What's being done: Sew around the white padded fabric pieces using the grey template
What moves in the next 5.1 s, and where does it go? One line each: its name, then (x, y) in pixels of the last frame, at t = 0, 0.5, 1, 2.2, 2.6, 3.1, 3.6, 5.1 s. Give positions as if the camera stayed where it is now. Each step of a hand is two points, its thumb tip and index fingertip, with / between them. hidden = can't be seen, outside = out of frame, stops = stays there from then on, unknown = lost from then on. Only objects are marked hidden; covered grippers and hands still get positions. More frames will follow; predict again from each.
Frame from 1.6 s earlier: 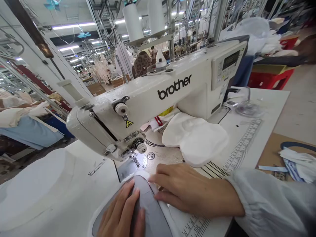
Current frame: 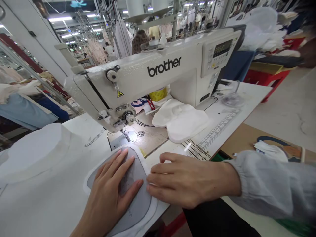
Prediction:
grey template: (123, 190) (123, 189) (117, 163) (110, 152) (110, 153) (108, 152) (105, 152) (100, 157)
white padded fabric piece: (123, 191) (123, 190) (117, 163) (111, 152) (111, 154) (109, 153) (106, 152) (101, 158)
left hand: (137, 179)/(134, 158) (137, 179)/(134, 157) (129, 168)/(126, 150) (124, 148)/(122, 139) (123, 149)/(125, 141) (124, 148)/(127, 142) (122, 147)/(128, 144) (120, 150)/(125, 143)
right hand: (157, 196)/(151, 191) (157, 199)/(149, 192) (151, 178)/(143, 172) (136, 154)/(135, 157) (135, 155)/(134, 156) (134, 157)/(132, 152) (134, 154)/(133, 148) (134, 150)/(135, 148)

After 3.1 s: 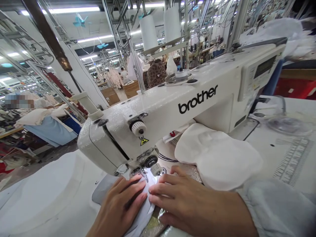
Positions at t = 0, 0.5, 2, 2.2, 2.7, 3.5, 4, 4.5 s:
grey template: (123, 204) (119, 203) (113, 213) (113, 213) (116, 214) (121, 216) (121, 213) (118, 208)
white padded fabric piece: (124, 205) (120, 204) (114, 214) (115, 215) (117, 216) (122, 218) (123, 215) (119, 209)
left hand: (143, 195)/(146, 185) (140, 193)/(147, 188) (137, 196)/(143, 184) (138, 196)/(143, 183) (139, 194)/(142, 181) (140, 197)/(143, 181) (139, 200)/(141, 180) (139, 189)/(137, 175)
right hand: (159, 219)/(154, 206) (158, 211)/(155, 197) (157, 203)/(158, 198) (157, 202)/(158, 197) (157, 202)/(159, 196) (158, 201)/(159, 198) (161, 205)/(164, 205) (165, 190)/(157, 193)

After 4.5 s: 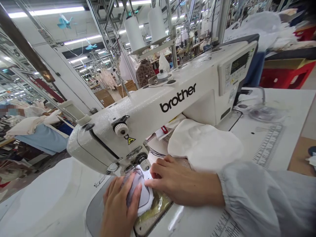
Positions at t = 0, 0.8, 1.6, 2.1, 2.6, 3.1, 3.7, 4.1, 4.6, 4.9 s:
grey template: (116, 205) (109, 208) (110, 212) (113, 215) (120, 216) (121, 216) (127, 214) (136, 218) (136, 217) (136, 214)
white padded fabric piece: (118, 207) (111, 209) (112, 214) (115, 216) (121, 217) (122, 217) (128, 215) (137, 220) (137, 218) (137, 216)
left hand: (136, 186)/(133, 174) (136, 190)/(142, 183) (132, 192)/(140, 181) (132, 194)/(141, 181) (134, 194)/(142, 179) (134, 193)/(140, 178) (137, 197)/(140, 180) (139, 194)/(140, 178) (141, 192)/(140, 178) (142, 196)/(140, 181)
right hand: (159, 184)/(153, 188) (159, 183)/(151, 188) (159, 181)/(149, 186) (159, 182)/(150, 187) (154, 196)/(151, 197) (155, 221)/(151, 209) (156, 223)/(159, 210) (161, 206)/(165, 201) (162, 201)/(166, 200) (163, 200)/(167, 201)

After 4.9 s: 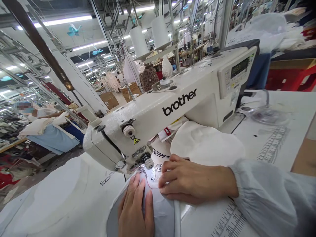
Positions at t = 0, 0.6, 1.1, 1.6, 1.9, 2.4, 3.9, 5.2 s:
grey template: (141, 211) (139, 210) (139, 204) (138, 203) (137, 202) (134, 199) (131, 202) (130, 194)
white padded fabric piece: (142, 212) (140, 211) (140, 205) (139, 204) (137, 203) (135, 200) (132, 203) (131, 195)
left hand: (146, 195)/(144, 180) (144, 185)/(143, 175) (143, 182)/(141, 173) (142, 181)/(141, 173) (142, 181)/(140, 173) (140, 181)/(141, 174) (138, 178)/(141, 179) (140, 175)/(138, 187)
right hand: (166, 198)/(169, 199) (163, 186)/(166, 189) (161, 182)/(163, 185) (160, 182)/(162, 184) (160, 182)/(164, 185) (158, 184)/(163, 185) (153, 194)/(158, 191) (152, 203)/(156, 192)

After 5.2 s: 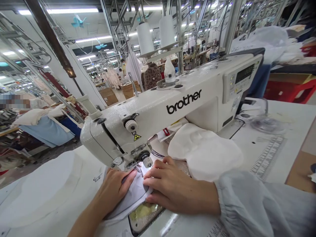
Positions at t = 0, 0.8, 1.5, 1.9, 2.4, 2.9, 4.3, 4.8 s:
grey template: (123, 192) (124, 185) (120, 183) (119, 180) (117, 181) (116, 181) (111, 193) (111, 195)
white padded fabric piece: (124, 194) (125, 186) (121, 184) (120, 181) (118, 183) (117, 183) (112, 194) (112, 196)
left hand: (136, 173)/(132, 186) (137, 176)/(136, 181) (137, 180)/(136, 176) (137, 175)/(130, 188) (134, 178)/(137, 177) (134, 179)/(138, 177) (133, 185)/(138, 177) (130, 186)/(136, 175)
right hand: (146, 203)/(150, 192) (147, 204)/(151, 190) (148, 202)/(153, 194) (147, 198)/(149, 190) (147, 195)/(148, 187) (147, 194)/(146, 188) (147, 194)/(151, 184) (147, 194)/(154, 183)

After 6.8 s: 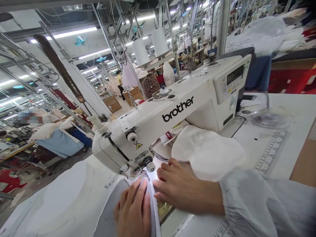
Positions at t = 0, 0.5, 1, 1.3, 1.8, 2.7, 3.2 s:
grey template: (122, 212) (125, 213) (126, 222) (126, 228) (126, 230) (131, 220) (132, 215)
white padded fabric piece: (123, 213) (126, 214) (128, 223) (128, 230) (128, 232) (132, 222) (133, 217)
left hand: (143, 195)/(145, 181) (146, 195)/(146, 181) (145, 192)/(146, 181) (145, 193)/(146, 180) (145, 193)/(146, 179) (150, 217)/(153, 190) (147, 211)/(151, 187)
right hand: (156, 194)/(164, 190) (158, 190)/(162, 193) (160, 187)/(162, 191) (169, 225)/(169, 228) outside outside outside/(172, 236)

